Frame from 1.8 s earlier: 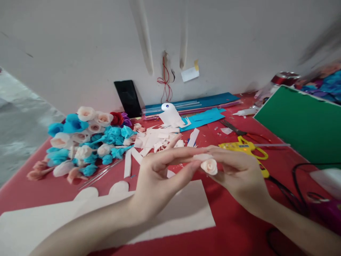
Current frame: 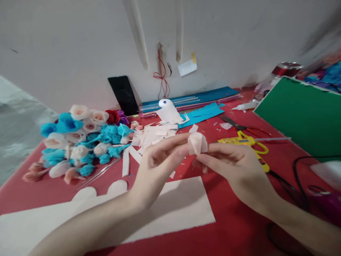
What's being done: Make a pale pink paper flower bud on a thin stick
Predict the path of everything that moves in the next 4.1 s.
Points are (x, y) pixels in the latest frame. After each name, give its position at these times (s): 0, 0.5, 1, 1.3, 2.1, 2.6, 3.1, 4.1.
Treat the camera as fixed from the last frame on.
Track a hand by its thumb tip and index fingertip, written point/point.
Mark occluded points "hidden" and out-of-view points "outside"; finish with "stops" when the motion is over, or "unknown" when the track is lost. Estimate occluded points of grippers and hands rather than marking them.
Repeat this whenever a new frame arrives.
pale pink paper flower bud on a thin stick: (197, 144) (196, 166) (198, 180) (208, 185) (207, 182) (199, 167) (204, 173) (207, 183)
pale pink paper petal: (199, 142) (199, 165) (202, 180) hidden hidden hidden hidden hidden
left hand: (185, 146)/(194, 135) (200, 176)/(203, 170) (202, 182)/(214, 176) (204, 191)/(211, 190) (203, 191)/(203, 191) (197, 174)/(203, 170) (200, 175)/(205, 177) (206, 184)/(207, 187)
right hand: (197, 157)/(196, 160) (204, 181)/(207, 186) (210, 190)/(215, 195) (211, 191)/(213, 192) (213, 187)/(210, 191) (226, 138)/(225, 141) (222, 170)/(218, 168) (211, 185)/(214, 188)

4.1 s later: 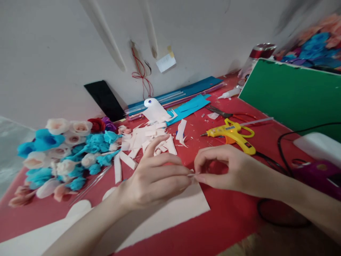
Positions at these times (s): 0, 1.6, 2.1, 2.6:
pale pink paper flower bud on a thin stick: (191, 176) (178, 165) stops
yellow hot glue gun: (229, 132) (248, 139) stops
left hand: (189, 177)/(190, 180) (176, 164)/(179, 170) (176, 163)/(177, 172) (178, 165)/(177, 173)
right hand: (194, 177)/(199, 179) (237, 153)/(254, 153) unknown

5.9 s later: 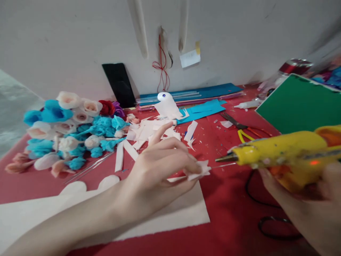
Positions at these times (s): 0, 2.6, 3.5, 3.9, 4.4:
pale pink paper flower bud on a thin stick: (199, 171) (203, 191) (203, 193) (202, 191) (201, 188)
yellow hot glue gun: (290, 155) (254, 140) stops
left hand: (195, 169)/(197, 176) (202, 191)/(202, 196) (205, 199)/(203, 205) (203, 193)/(204, 198) (206, 191)/(212, 180)
right hand: (260, 163)/(289, 172) (263, 202)/(246, 199) (235, 181)/(232, 179) (224, 194)/(227, 188) (226, 191)/(228, 192)

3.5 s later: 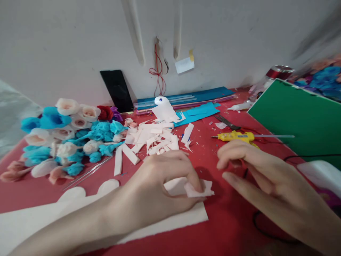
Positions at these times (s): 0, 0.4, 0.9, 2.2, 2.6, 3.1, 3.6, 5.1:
pale pink paper flower bud on a thin stick: (198, 189) (198, 187) (197, 185) (195, 178) (195, 178) (200, 186) (204, 189) (213, 154)
left hand: (201, 195)/(199, 200) (199, 189)/(199, 193) (201, 188)/(206, 177) (204, 179)/(204, 170) (208, 182)/(211, 172) (202, 188)/(210, 180) (205, 186)/(217, 183) (199, 167)/(195, 166)
right hand: (226, 177)/(223, 175) (217, 190)/(219, 184) (219, 187)/(221, 187) (226, 188)/(219, 200) (242, 210)/(218, 210) (223, 187)/(222, 192) (211, 189)/(211, 199) (212, 167)/(213, 169)

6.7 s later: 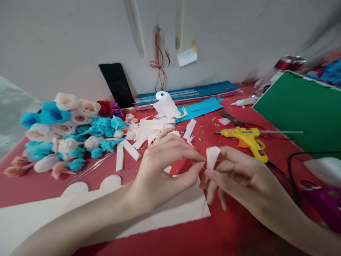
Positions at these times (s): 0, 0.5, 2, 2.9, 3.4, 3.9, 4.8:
pale pink paper flower bud on a thin stick: (212, 157) (213, 158) (216, 154) (215, 148) (211, 151) (210, 146) (207, 146)
left hand: (201, 161)/(205, 166) (201, 162)/(202, 165) (193, 160)/(199, 153) (182, 133)/(184, 138) (199, 163)/(204, 161) (186, 135)/(189, 141) (188, 136)/(197, 142)
right hand: (202, 177)/(212, 181) (204, 182)/(214, 176) (207, 168)/(215, 189) (212, 156)/(207, 165) (206, 164)/(202, 179) (210, 158)/(198, 164) (210, 159)/(209, 175)

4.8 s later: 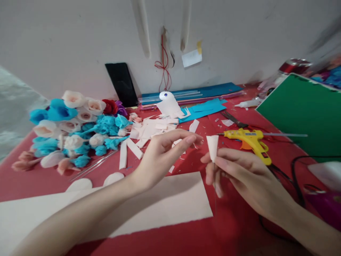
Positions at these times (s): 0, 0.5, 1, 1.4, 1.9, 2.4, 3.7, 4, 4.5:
pale pink paper flower bud on a thin stick: (213, 146) (211, 150) (210, 153) (216, 148) (218, 146) (223, 144) (219, 150) (221, 150) (222, 147)
left hand: (194, 136)/(203, 142) (183, 128)/(200, 133) (195, 141)/(200, 141) (198, 143)/(208, 143) (206, 156)/(209, 160) (187, 134)/(192, 134) (200, 149)/(204, 153) (195, 145)/(199, 146) (196, 147)/(200, 150)
right hand: (215, 159)/(215, 175) (215, 162)/(215, 179) (212, 165)/(204, 173) (217, 160)/(206, 164) (216, 162)/(214, 173) (222, 158)/(213, 164) (220, 162)/(210, 169) (222, 159)/(217, 172) (223, 157)/(221, 171)

